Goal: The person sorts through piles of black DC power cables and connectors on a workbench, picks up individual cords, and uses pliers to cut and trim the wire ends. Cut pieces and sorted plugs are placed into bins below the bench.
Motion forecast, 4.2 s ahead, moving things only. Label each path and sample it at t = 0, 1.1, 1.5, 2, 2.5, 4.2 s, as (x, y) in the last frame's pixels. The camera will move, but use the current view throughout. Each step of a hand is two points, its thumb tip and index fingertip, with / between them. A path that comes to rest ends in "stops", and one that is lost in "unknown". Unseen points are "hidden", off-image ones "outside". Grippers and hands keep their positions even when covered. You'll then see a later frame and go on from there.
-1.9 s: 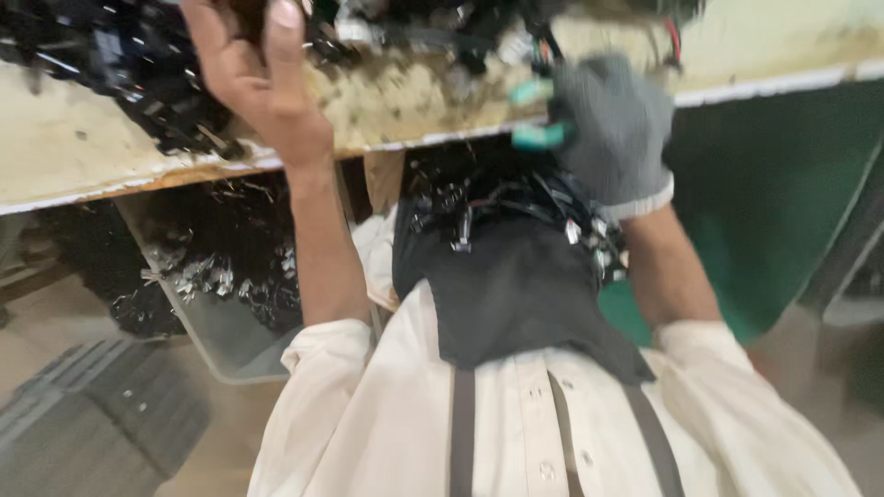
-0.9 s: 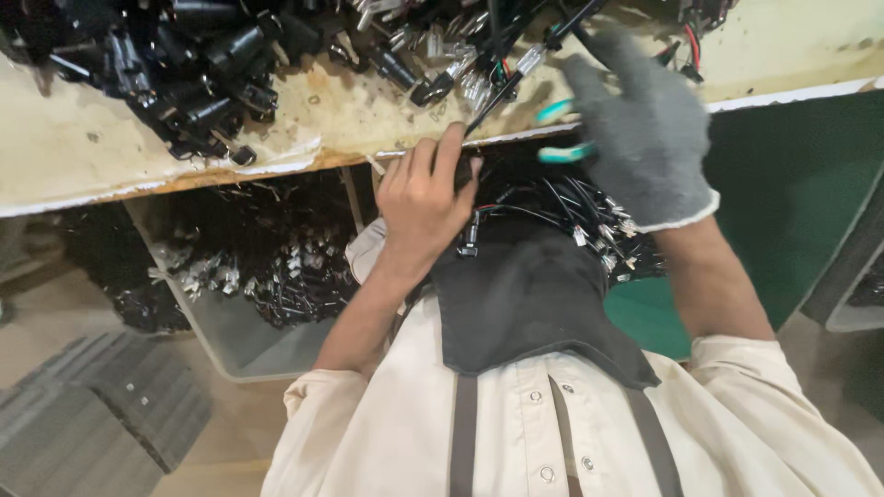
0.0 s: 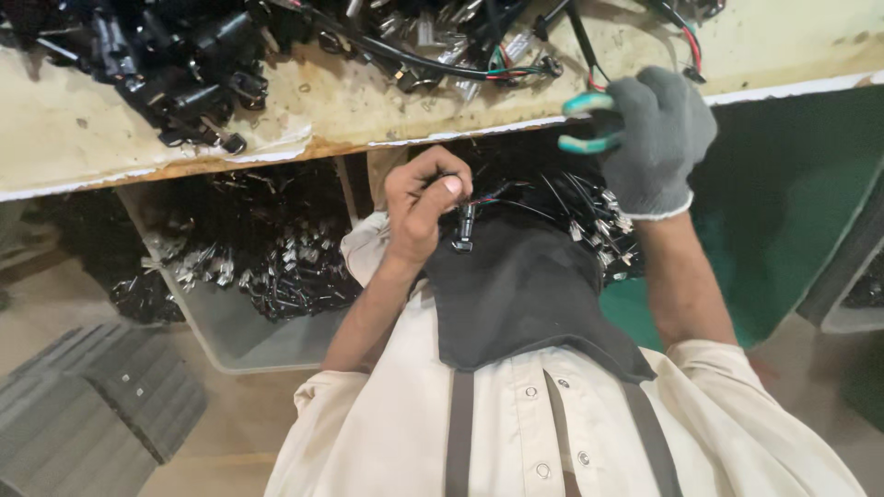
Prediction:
teal-handled pliers: (591, 123) (581, 191) (734, 175) (553, 93) (529, 137) (760, 7)
black cylindrical key switch: (442, 186) (504, 185) (510, 204) (469, 210) hidden hidden
black cable with connector: (581, 36) (544, 79) (539, 88) hidden hidden hidden
black cylindrical key switch: hidden hidden hidden hidden (357, 39) (519, 195)
left hand: (461, 179)/(471, 181) (519, 193)/(523, 164) (534, 225)/(537, 187) (459, 231)/(473, 210) (374, 63)/(338, 19) (514, 231)/(539, 198)
right hand: (605, 111)/(626, 91) (537, 181)/(542, 183) (563, 163)/(556, 160) (599, 108)/(571, 56) (556, 129)/(557, 105) (636, 77)/(638, 97)

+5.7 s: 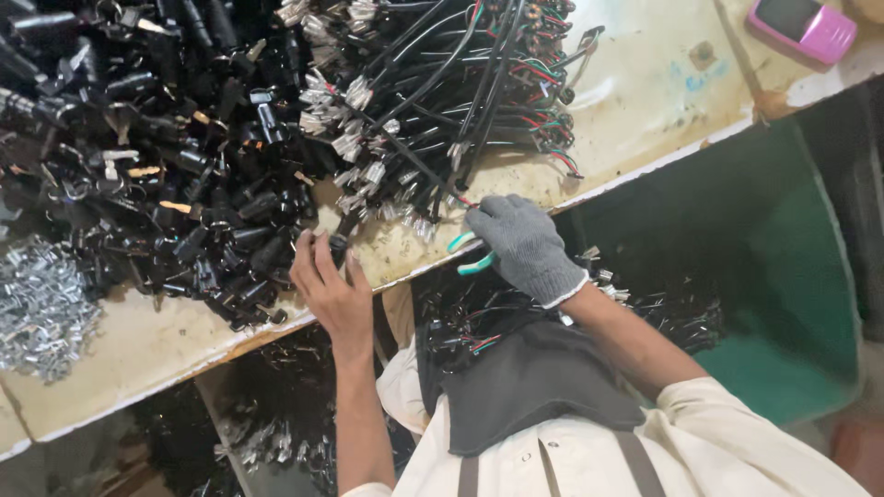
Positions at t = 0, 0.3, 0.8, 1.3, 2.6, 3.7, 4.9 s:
teal-handled pliers: (474, 253) (444, 231) (462, 243) (487, 300) (637, 231) (510, 116) (520, 217)
black cylindrical key switch: (336, 244) (317, 246) (345, 253) (453, 287) (468, 297) hidden hidden
black cable with connector: (418, 163) (402, 155) (426, 160) (424, 178) (429, 201) hidden hidden
left hand: (348, 253)/(326, 237) (339, 251)/(323, 237) (368, 265)/(353, 246) (463, 280)/(470, 262) (465, 296)/(482, 281) (349, 257)/(316, 238) (332, 279)/(334, 240)
right hand: (488, 235)/(474, 221) (463, 223)/(450, 210) (483, 235)/(473, 224) (475, 283)/(462, 272) (552, 254)/(544, 260) (527, 90)/(527, 54) (525, 219)/(525, 194)

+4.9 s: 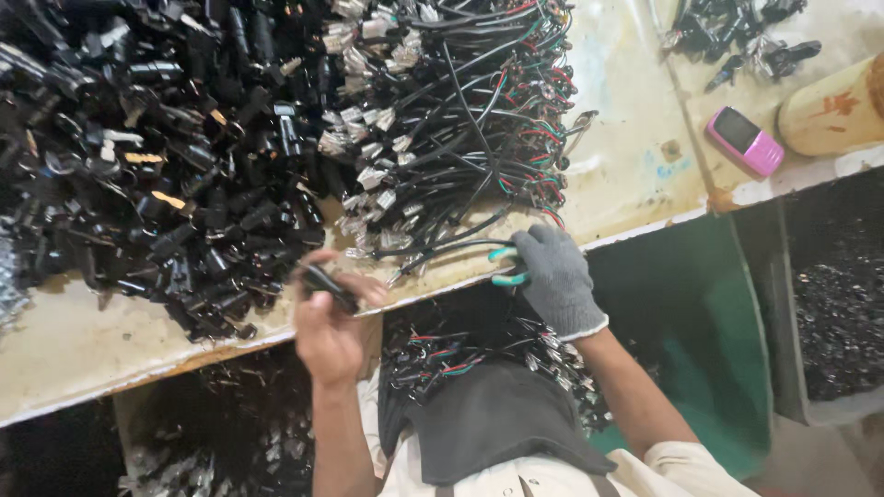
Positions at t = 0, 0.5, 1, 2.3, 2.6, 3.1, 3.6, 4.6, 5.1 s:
teal-handled pliers: (508, 266) (500, 252) (488, 275) (510, 358) (621, 310) (463, 264) (612, 183) (453, 220) (523, 231)
black cylindrical key switch: (329, 287) (452, 321) (432, 341) (450, 348) (454, 363) (425, 352) hidden hidden hidden
black cable with connector: (463, 244) (459, 240) (427, 256) (394, 292) (393, 319) (503, 364) hidden hidden hidden
left hand: (325, 300)/(331, 261) (464, 332)/(464, 316) (438, 341)/(439, 343) (459, 345)/(465, 334) (452, 362)/(465, 348) (449, 371)/(451, 326) (281, 272)/(251, 259) (316, 269)/(282, 260) (448, 315)/(441, 291)
right hand: (511, 269)/(516, 245) (500, 240)/(509, 229) (496, 278)/(501, 262) (474, 353)/(476, 348) (509, 336)/(518, 339) (481, 264)/(468, 246) (581, 196)/(568, 180) (459, 212)/(470, 194) (507, 232)/(517, 216)

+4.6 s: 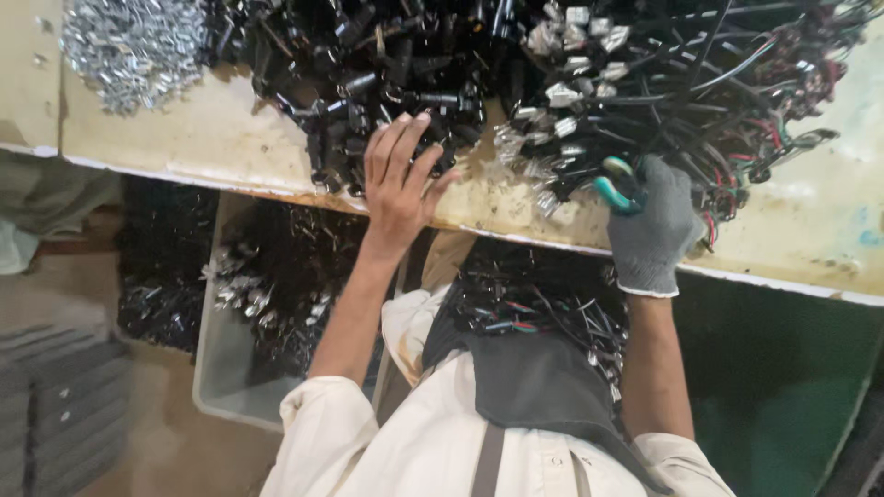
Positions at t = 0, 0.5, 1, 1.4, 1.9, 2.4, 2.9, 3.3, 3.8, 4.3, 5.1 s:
teal-handled pliers: (617, 185) (686, 231) (638, 205) (673, 242) (635, 257) (715, 214) (758, 250) (742, 220) (738, 218) (739, 94) (762, 182)
black cylindrical key switch: hidden (542, 257) (534, 240) (572, 253) (572, 263) (558, 266) (577, 259) (570, 274) (554, 265) (515, 303) hidden
black cable with connector: hidden hidden hidden (688, 139) (644, 172) (630, 168) (645, 156) (648, 175) (638, 175) hidden hidden
left hand: (459, 169)/(435, 145) (566, 276)/(569, 249) (551, 247)/(565, 241) (588, 262)/(604, 260) (585, 274)/(588, 256) (579, 273)/(587, 265) (589, 268)/(600, 251) (582, 283)/(592, 271) (570, 285)/(596, 256) (505, 269)/(512, 257) (431, 162)/(387, 133)
right hand: (628, 180)/(656, 165) (666, 223)/(691, 213) (639, 220)/(664, 199) (629, 239)/(642, 212) (601, 265)/(608, 250) (648, 225)/(656, 219) (688, 238)/(681, 249) (690, 235)/(689, 236) (669, 203)/(678, 192) (728, 109)/(762, 71) (754, 174)/(802, 150)

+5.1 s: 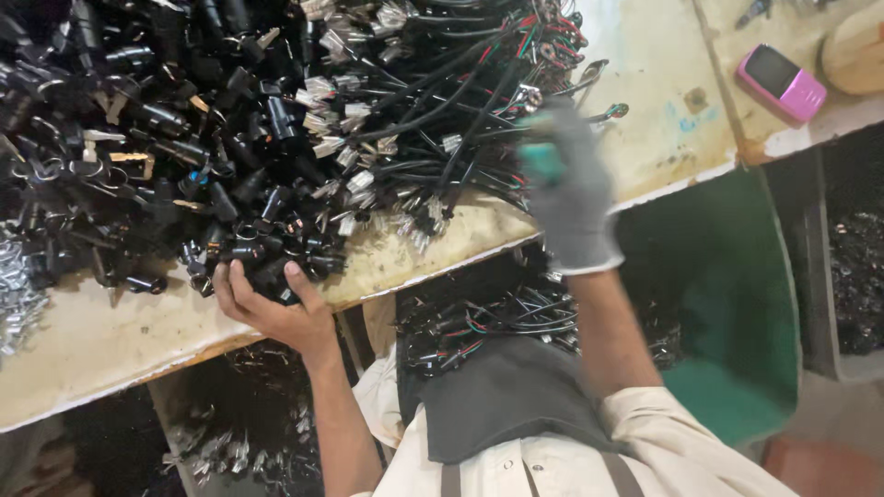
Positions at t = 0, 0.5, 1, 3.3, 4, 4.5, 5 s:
teal-handled pliers: (540, 146) (622, 124) (588, 167) hidden (553, 211) (542, 373) (679, 290)
black cylindrical key switch: hidden hidden (286, 239) (457, 325) hidden hidden hidden
black cable with connector: hidden (568, 125) (549, 134) (529, 326) hidden hidden hidden
black cylindrical key switch: hidden hidden hidden hidden (311, 259) (485, 321) (495, 334)
black cable with connector: hidden hidden hidden hidden (517, 180) (486, 223) (483, 234)
left hand: (290, 263)/(234, 263) (300, 269)/(248, 262) (313, 225)/(274, 220) (471, 363)/(490, 314) (334, 266)/(332, 254) (481, 322)/(492, 298) (496, 338)/(495, 309)
right hand: (533, 142)/(546, 112) (633, 141)/(634, 133) (594, 182)/(613, 181) unknown

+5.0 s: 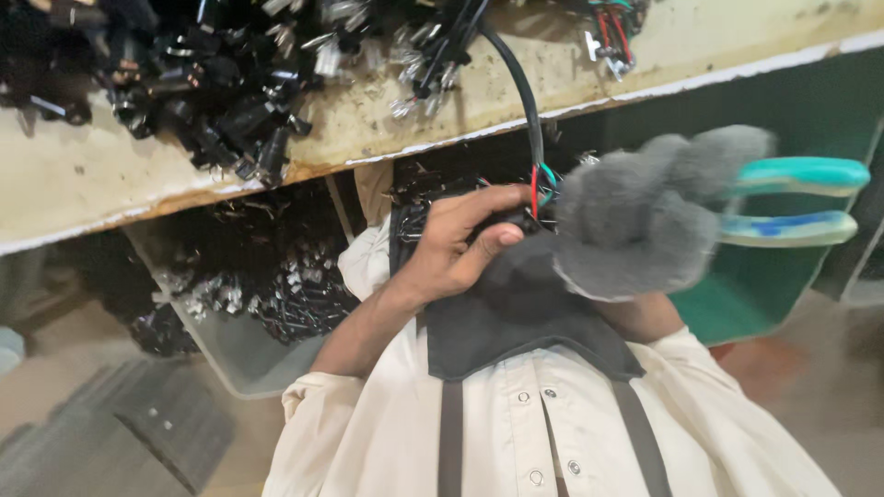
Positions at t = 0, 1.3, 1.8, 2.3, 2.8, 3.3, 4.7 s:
teal-handled pliers: (773, 202) (528, 93) (546, 64) (630, 189) (751, 169) (730, 2) (505, 264)
black cylindrical key switch: hidden hidden hidden (473, 171) (483, 184) (499, 193) hidden
black cable with connector: hidden (440, 109) (451, 90) (488, 54) (429, 97) hidden hidden
left hand: (512, 228)/(516, 192) outside (191, 63)/(200, 36) (462, 165)/(495, 157) (499, 190)/(507, 162) (484, 228)/(514, 166) (503, 180)/(514, 166)
right hand: (587, 180)/(591, 172) (541, 91)/(554, 70) (548, 67)/(554, 18) (541, 165)/(555, 139) (596, 144)/(607, 131) (658, 29)/outside (522, 228)/(509, 208)

